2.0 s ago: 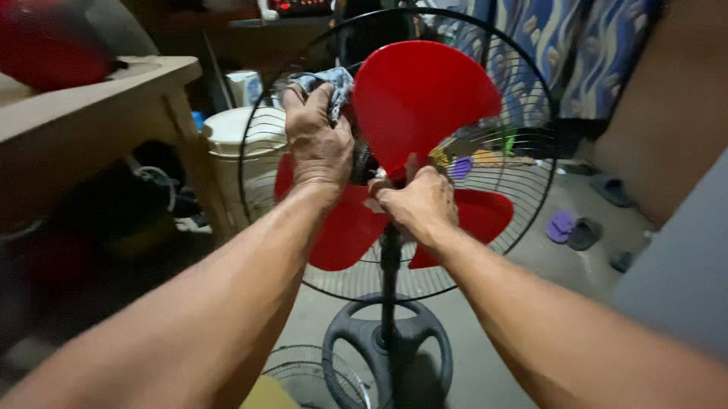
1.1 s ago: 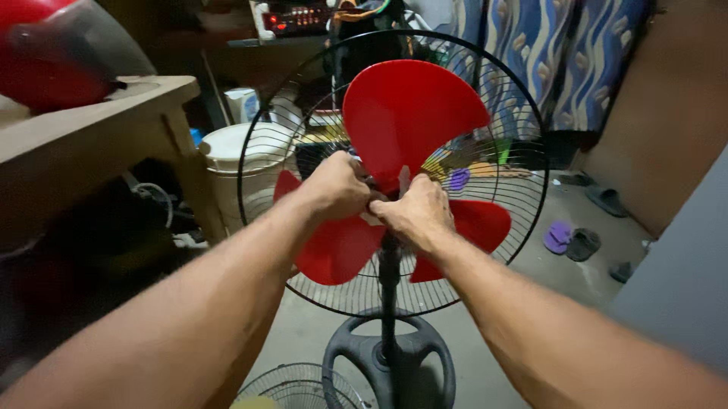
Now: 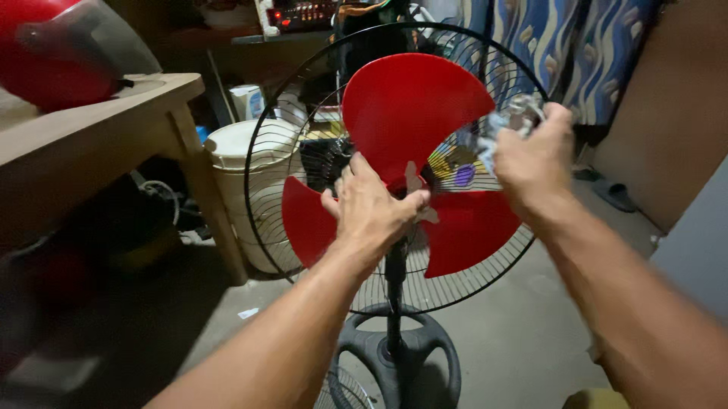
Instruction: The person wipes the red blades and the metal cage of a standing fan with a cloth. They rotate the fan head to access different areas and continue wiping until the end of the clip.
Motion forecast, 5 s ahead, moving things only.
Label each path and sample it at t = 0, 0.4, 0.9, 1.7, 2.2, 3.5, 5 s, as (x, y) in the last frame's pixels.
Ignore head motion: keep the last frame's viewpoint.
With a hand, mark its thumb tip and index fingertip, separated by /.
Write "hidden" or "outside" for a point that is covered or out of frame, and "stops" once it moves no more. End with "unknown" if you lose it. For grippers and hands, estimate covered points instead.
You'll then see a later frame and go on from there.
blue-gray patterned cloth: (510, 127) (451, 152) (456, 150) (455, 156) (451, 153) (444, 163) (467, 133)
left hand: (425, 199)/(362, 162) (426, 205)/(379, 179) (428, 208)/(380, 186) (431, 211)/(383, 191) (427, 214)/(385, 196) (433, 216)/(386, 193) (426, 208)/(376, 200)
right hand: (507, 131)/(529, 118) (440, 174)/(438, 165) (472, 162)/(469, 159) (466, 172)/(470, 150) (437, 181)/(452, 167) (449, 188)/(451, 169) (470, 146)/(486, 129)

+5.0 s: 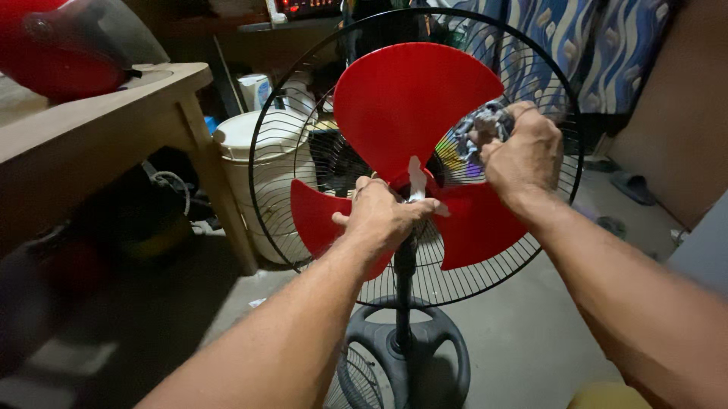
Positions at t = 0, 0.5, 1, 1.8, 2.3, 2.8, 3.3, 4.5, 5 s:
blue-gray patterned cloth: (482, 128) (483, 175) (550, 106) (514, 160) (489, 150) (519, 145) (588, 158) (451, 175) (465, 157)
left hand: (438, 208)/(386, 198) (443, 222)/(400, 197) (445, 220)/(392, 192) (440, 218)/(393, 193) (439, 220)/(392, 187) (440, 223)/(395, 189) (436, 222)/(396, 187) (438, 222)/(394, 184) (439, 219)/(392, 179)
right hand: (485, 142)/(503, 124) (476, 186)/(496, 183) (550, 116)/(574, 110) (513, 175)/(532, 160) (484, 169)/(497, 151) (507, 161)/(524, 146) (493, 174)/(508, 155) (455, 203)/(463, 185) (468, 186)/(476, 188)

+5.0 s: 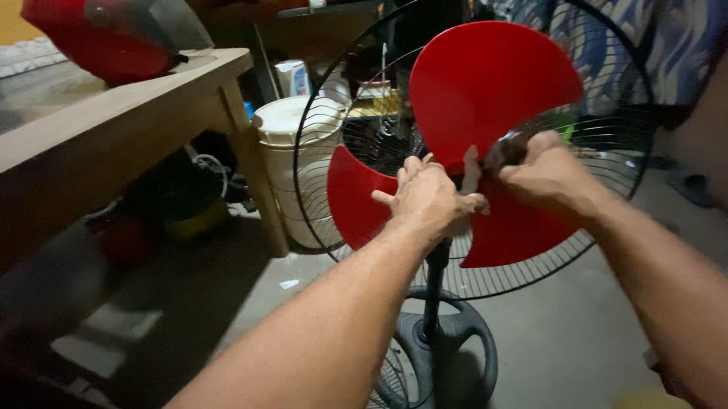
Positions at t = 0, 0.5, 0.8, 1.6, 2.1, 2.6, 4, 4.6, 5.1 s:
blue-gray patterned cloth: (512, 148) (507, 152) (560, 128) (531, 138) (558, 143) (556, 144) (559, 145) (551, 146) (535, 170)
left hand: (485, 212)/(434, 168) (486, 209)/(433, 172) (486, 205)/(427, 169) (488, 205)/(429, 170) (488, 204)/(430, 172) (487, 204)/(430, 175) (487, 219)/(446, 178) (489, 213)/(443, 173) (476, 213)/(444, 165)
right hand: (514, 178)/(522, 181) (513, 180)/(540, 145) (560, 144)/(588, 123) (536, 151)/(548, 131) (558, 156)/(565, 133) (555, 154)/(568, 136) (571, 150)/(569, 143) (556, 149)/(569, 146) (553, 171)/(554, 174)

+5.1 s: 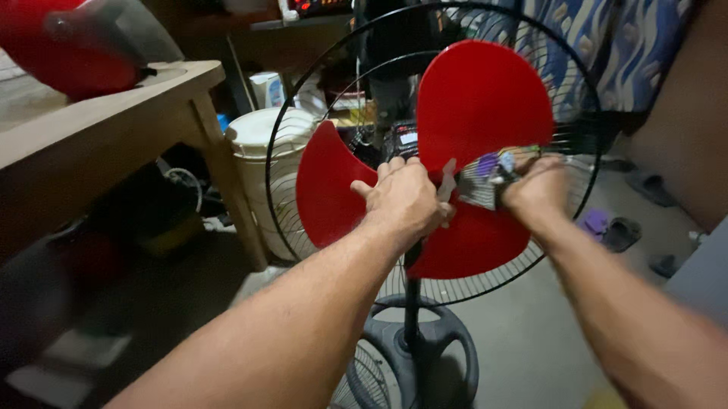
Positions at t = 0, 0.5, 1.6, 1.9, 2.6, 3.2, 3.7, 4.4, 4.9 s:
blue-gray patterned cloth: (500, 174) (524, 194) (492, 212) (477, 188) (500, 203) (511, 224) (506, 255) (472, 316) (448, 325)
red three-blade fan propeller: (430, 191) (435, 192) (430, 191) (439, 194) (426, 191) (424, 183) (436, 194) outside outside
left hand: (444, 216)/(412, 170) (444, 215)/(417, 179) (438, 216)/(427, 171) (440, 219)/(430, 169) (430, 215)/(426, 171) (427, 211)/(420, 171) (426, 223)/(415, 168) (452, 210)/(421, 144) (363, 329)/(347, 308)
right hand: (517, 174)/(518, 176) (537, 209)/(547, 192) (494, 221)/(498, 217) (479, 207)/(471, 201) (511, 224)/(521, 206) (514, 254)/(520, 252) (506, 278)/(519, 263) (465, 327)/(476, 309) (444, 338)/(457, 311)

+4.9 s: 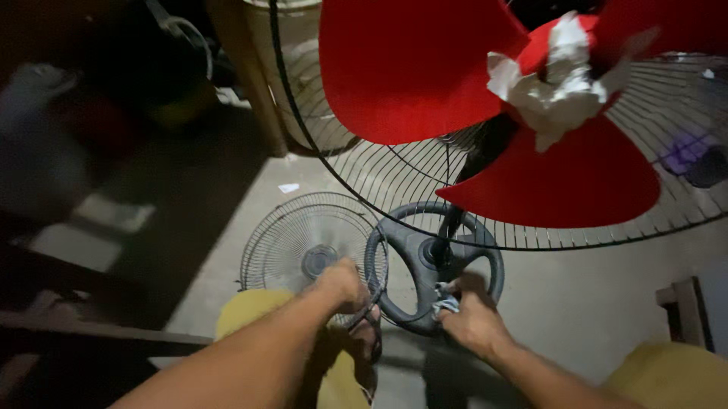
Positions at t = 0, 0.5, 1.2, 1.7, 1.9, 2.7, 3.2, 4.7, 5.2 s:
blue-gray patterned cloth: (446, 300) (439, 309) (405, 335) (398, 358) (416, 362) (476, 378) (526, 276) (472, 259) (499, 238)
round black wire front fan grille: (318, 261) (318, 261) (318, 261) (213, 243) (222, 273) outside outside (501, 404) (470, 382)
left hand: (367, 301)/(353, 284) (368, 305)/(358, 297) (339, 299)/(318, 276) (292, 314)/(291, 305) (311, 303)/(298, 290) (344, 293)/(308, 292) (392, 257)/(367, 304) (287, 254)/(309, 296) (280, 250)/(302, 291)
right hand: (442, 311)/(455, 288) (436, 324)/(446, 298) (411, 363)/(409, 321) (403, 384)/(400, 350) (427, 379)/(426, 341) (470, 361)/(470, 347) (520, 268)/(540, 259) (501, 309)/(487, 264) (514, 262)/(506, 234)

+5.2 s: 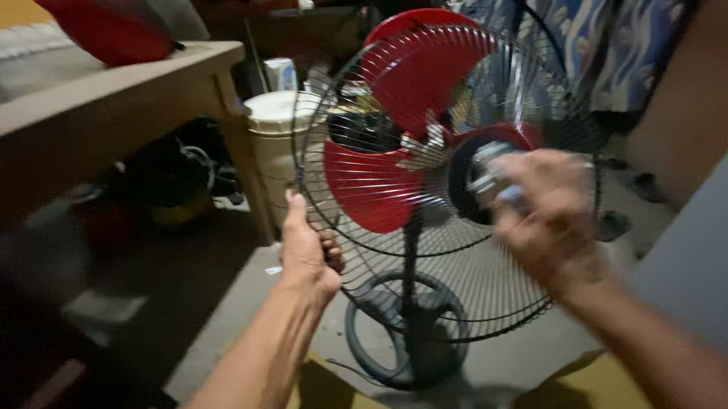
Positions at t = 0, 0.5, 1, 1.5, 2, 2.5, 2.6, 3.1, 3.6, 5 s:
blue-gray patterned cloth: (494, 173) (532, 151) (705, 125) (688, 150) (639, 87) (564, 46) (530, 40) (537, 17) (590, 44) (655, 118)
round black wire front fan grille: (478, 182) (485, 173) (480, 190) (482, 186) (467, 236) (467, 227) (468, 226) (476, 226) (478, 187) (493, 127)
left hand: (290, 192)/(310, 229) (290, 191)/(310, 232) (252, 200)/(282, 241) (257, 93)/(299, 138) (345, 64)/(335, 124) (329, 74)/(318, 109) (332, 82)/(325, 124) (332, 74)/(334, 123) (292, 62)/(310, 116) (236, 128)/(271, 189)
right hand: (506, 195)/(500, 168) (535, 174)/(538, 142) (685, 125)/(649, 145) (669, 138)/(651, 168) (629, 82)/(610, 111) (556, 46)/(570, 53) (516, 50)/(537, 33) (527, 31)/(535, 3) (567, 97)/(571, 90) (687, 103)/(657, 126)

